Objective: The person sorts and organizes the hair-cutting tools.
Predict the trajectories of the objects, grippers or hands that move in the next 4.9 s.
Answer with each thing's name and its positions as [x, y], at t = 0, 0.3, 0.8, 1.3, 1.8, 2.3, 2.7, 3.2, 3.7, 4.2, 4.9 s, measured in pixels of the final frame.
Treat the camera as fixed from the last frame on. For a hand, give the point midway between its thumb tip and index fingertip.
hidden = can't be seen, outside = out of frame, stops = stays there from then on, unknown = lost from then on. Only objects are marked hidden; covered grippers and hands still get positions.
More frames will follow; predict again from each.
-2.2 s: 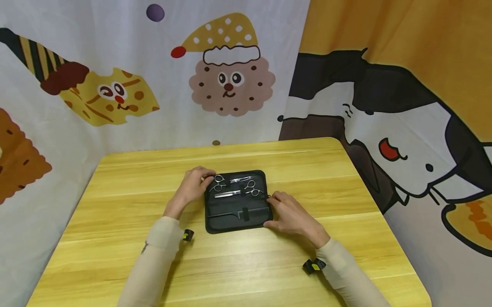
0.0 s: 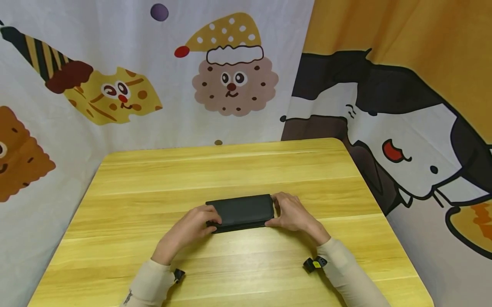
left hand: [220, 228] [224, 220] [226, 214] stops
right hand: [269, 214] [269, 214] [269, 214] [273, 209] [270, 195] [271, 197] [275, 201] [281, 207] [279, 223] [266, 232] [246, 235]

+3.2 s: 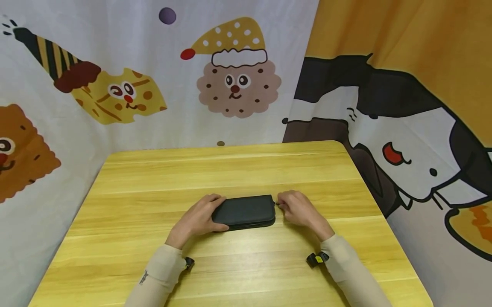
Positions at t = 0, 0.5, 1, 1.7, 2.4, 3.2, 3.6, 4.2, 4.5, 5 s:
right hand: [282, 208] [280, 223] [267, 232] [248, 234] [250, 214] [250, 211] unknown

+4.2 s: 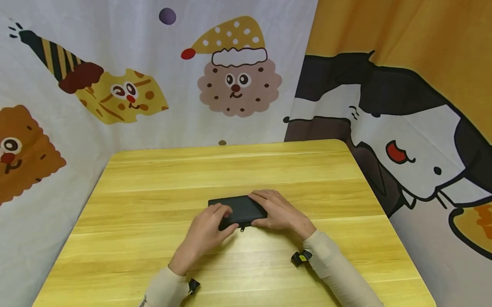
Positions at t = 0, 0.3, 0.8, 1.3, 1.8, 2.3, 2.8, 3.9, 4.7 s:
left hand: [235, 222] [239, 234] [239, 230] [239, 229] [239, 229] [240, 230] [239, 231] [214, 234] [205, 230]

